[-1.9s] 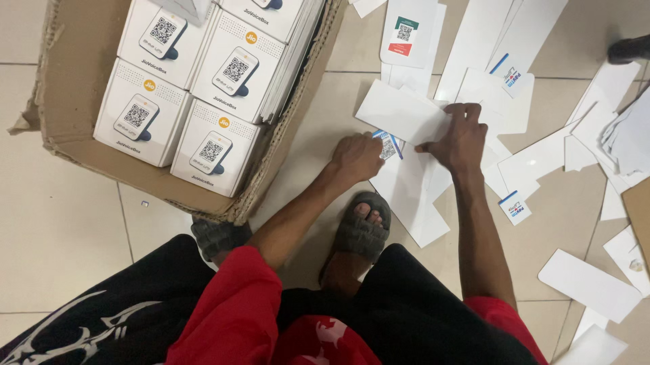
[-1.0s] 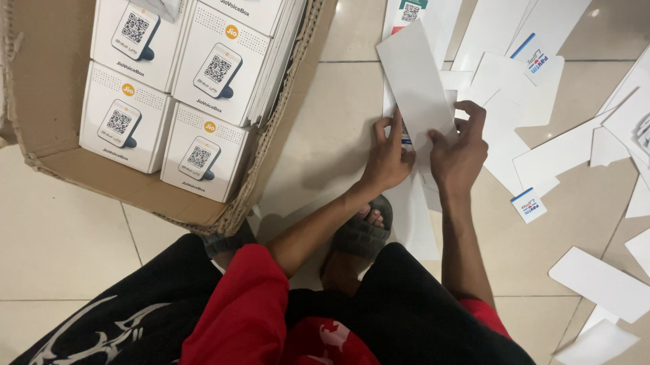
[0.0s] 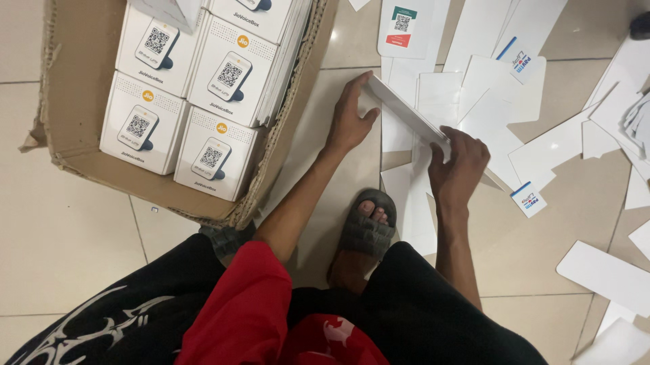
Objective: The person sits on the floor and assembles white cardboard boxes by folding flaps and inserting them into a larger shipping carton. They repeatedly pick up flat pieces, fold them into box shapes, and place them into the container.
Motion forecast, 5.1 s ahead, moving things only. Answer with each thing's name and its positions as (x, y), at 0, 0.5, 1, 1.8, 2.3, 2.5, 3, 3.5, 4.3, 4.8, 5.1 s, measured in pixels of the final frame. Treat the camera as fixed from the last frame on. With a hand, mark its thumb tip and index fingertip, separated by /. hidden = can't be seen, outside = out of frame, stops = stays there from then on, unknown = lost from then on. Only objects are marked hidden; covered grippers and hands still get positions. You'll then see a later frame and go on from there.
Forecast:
stack of long white panels: (421, 124) (441, 144) (460, 156) (373, 24) (295, 41) (310, 43) (293, 39) (292, 52) stops
stack of long white panels: hidden hidden hidden hidden hidden hidden hidden (479, 105) (471, 45) (454, 76) (447, 97)
white QR stand with red and green label: (403, 22) (403, 22) (403, 22) (403, 22) (403, 22) (403, 22) (403, 22) (403, 22) (403, 22) outside (431, 19)
left hand: (377, 111)/(368, 72) (402, 118)/(404, 95) (403, 125)/(414, 115) (241, 100)/(217, 68) (239, 140)/(234, 126) (261, 128)/(260, 115) (269, 114)/(268, 95) (400, 101)/(388, 59) (405, 100)/(413, 47) (412, 99)/(408, 42) (406, 103)/(398, 64)
right hand: (434, 145)/(443, 130) (462, 170)/(458, 154) (488, 187)/(516, 188) outside outside outside outside (502, 83)/(537, 69) (467, 30)/(512, 8) (439, 69)/(463, 44) (429, 96)/(455, 51)

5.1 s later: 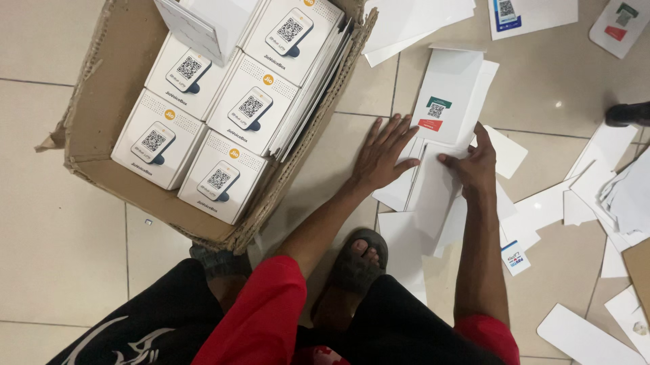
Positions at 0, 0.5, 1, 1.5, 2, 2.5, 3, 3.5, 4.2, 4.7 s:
stack of long white panels: (455, 162) (456, 142) (444, 155) (450, 164) (467, 200) (473, 226) (474, 227) (500, 164) (324, 115) (316, 129)
white QR stand with red and green label: (447, 93) (414, 90) (414, 80) stops
left hand: (418, 162)/(414, 126) (382, 188)/(388, 161) (405, 169)/(414, 140) (434, 141)/(436, 84) (459, 193)/(472, 160) (454, 191)/(459, 174) (425, 197)/(448, 187) (391, 197)/(408, 187) (244, 224)/(244, 200) (260, 211)/(255, 195)
right hand: (439, 159)/(465, 123) (480, 168)/(481, 123) (449, 185)/(472, 159) (473, 220)/(487, 205) (482, 228)/(500, 228) (496, 262)/(535, 274) (510, 263)/(520, 257) (536, 170)/(542, 167) (321, 101)/(305, 93) (328, 126)/(307, 114)

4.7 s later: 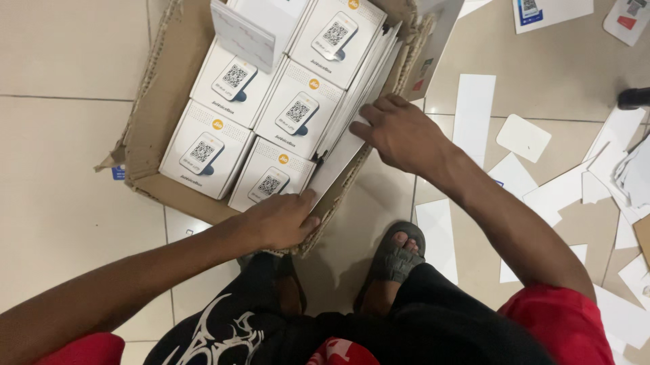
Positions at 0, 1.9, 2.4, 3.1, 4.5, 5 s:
stack of long white panels: (350, 137) (333, 177) stops
bundle of crumpled white paper sheets: (635, 174) (635, 174) (635, 174) hidden (583, 218) (500, 241)
small white product box: hidden outside outside hidden (489, 61) (489, 61)
left hand: (312, 221)/(303, 205) (559, 35)/outside (530, 36)/outside (462, 214)/(485, 198) (508, 224)/(523, 190) (457, 260)/(470, 225)
right hand: (380, 137)/(357, 125) outside (563, 38)/(594, 19) (491, 221)/(517, 208) (559, 212)/(587, 213) (497, 243)/(535, 253)

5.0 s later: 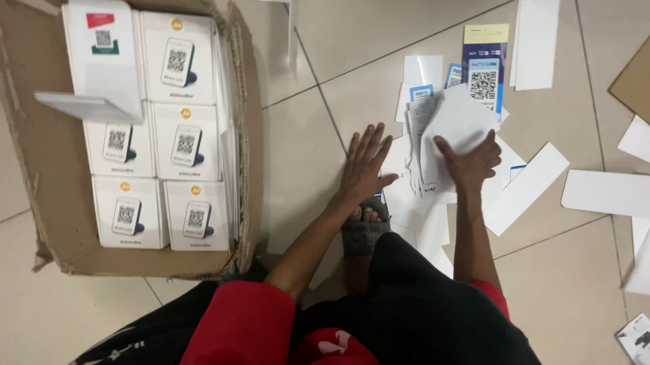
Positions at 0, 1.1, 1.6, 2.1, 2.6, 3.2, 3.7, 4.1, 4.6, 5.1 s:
bundle of crumpled white paper sheets: (449, 137) (333, 113) (176, 179) (183, 173) stops
stack of white rectangular panels: hidden hidden hidden (305, 208) (404, 184) (405, 159) (399, 174) (393, 160) (368, 119) (356, 136)
blue Paytm QR card: hidden hidden (399, 114) (399, 114) (399, 114) (385, 116) (372, 131) (360, 135) (343, 142) (323, 151)
left hand: (397, 178)/(390, 135) (304, 151)/(278, 116) (134, 204)/(100, 169) (177, 190)/(151, 160) (383, 236)/(369, 182) (389, 182)/(375, 132) (371, 200)/(366, 144) (363, 168)/(360, 122) (326, 131)/(303, 99) (304, 132)/(303, 121)
right hand: (433, 141)/(489, 131) (304, 159)/(316, 117) (164, 222)/(164, 160) (236, 186)/(230, 168) (421, 131)/(447, 99) (403, 165)/(426, 127) (408, 177)/(420, 136) (411, 162)/(421, 128) (413, 123)/(426, 103) (398, 131)/(409, 113)

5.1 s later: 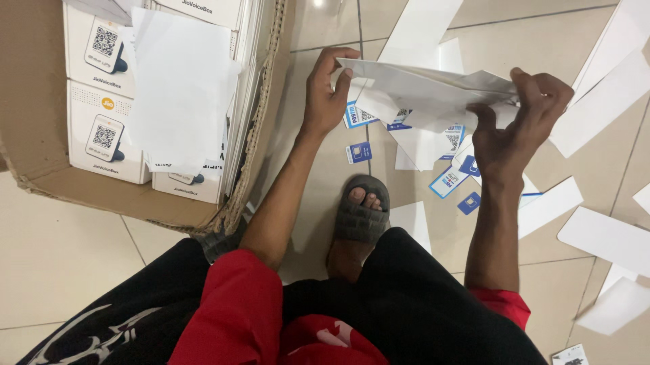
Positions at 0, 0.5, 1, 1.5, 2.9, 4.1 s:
stack of white rectangular panels: (432, 91) (415, 92) (386, 65) (398, 77) (439, 65) (390, 67)
left hand: (348, 73)/(354, 58) (370, 97)/(343, 62) (347, 83)/(349, 58) (362, 92)/(348, 38) (409, 85)/(399, 69) (381, 100)/(366, 68)
right hand: (470, 98)/(513, 77) (445, 107)/(490, 74) (398, 137)/(426, 65) (466, 94)/(442, 75) (419, 88)/(432, 76) (394, 113)/(409, 89)

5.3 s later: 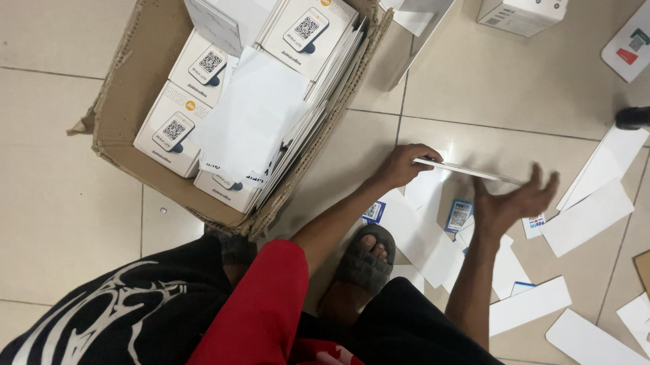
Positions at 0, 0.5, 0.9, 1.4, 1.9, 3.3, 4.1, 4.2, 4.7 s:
stack of white rectangular panels: (469, 171) (468, 170) (408, 98) (241, 112) (260, 112) stops
thin bunch of white panels: hidden hidden hidden hidden (384, 208) (469, 178) (463, 169) (464, 170) (458, 177)
left hand: (431, 169)/(440, 159) (425, 168)/(424, 155) (344, 125)/(338, 98) (184, 152)/(178, 144) (356, 226)/(366, 201) (443, 217)/(445, 179) (442, 216)/(441, 178) (443, 215)/(442, 177) (421, 161)/(410, 116)
right hand: (476, 175)/(535, 165) (487, 183)/(505, 175) (442, 101)/(465, 61) (259, 77)/(242, 38) (396, 134)/(403, 108) (485, 190)/(506, 193) (444, 205)/(482, 188) (445, 207)/(480, 188) (473, 195)/(470, 178)

